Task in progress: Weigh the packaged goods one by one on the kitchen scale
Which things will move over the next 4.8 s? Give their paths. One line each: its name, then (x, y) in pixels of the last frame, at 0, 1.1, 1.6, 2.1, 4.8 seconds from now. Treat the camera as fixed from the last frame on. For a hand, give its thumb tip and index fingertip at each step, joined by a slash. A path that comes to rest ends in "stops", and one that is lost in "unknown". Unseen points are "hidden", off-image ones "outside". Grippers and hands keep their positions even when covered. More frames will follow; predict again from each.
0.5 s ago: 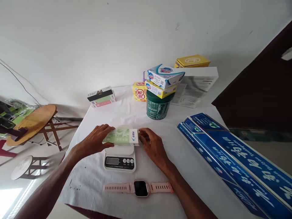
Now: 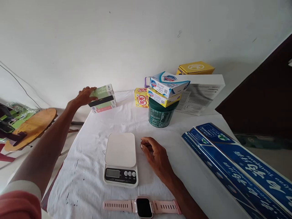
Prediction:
blue toothpaste box: (244, 159) (244, 159) (276, 191) (134, 148) (96, 119)
blue toothpaste box: (224, 173) (224, 173) (224, 173) (224, 173) (232, 179)
left hand: (97, 99)/(97, 90) (144, 129)/(143, 124) (233, 167)/(262, 165) (128, 160)/(128, 139) (220, 169)/(229, 163)

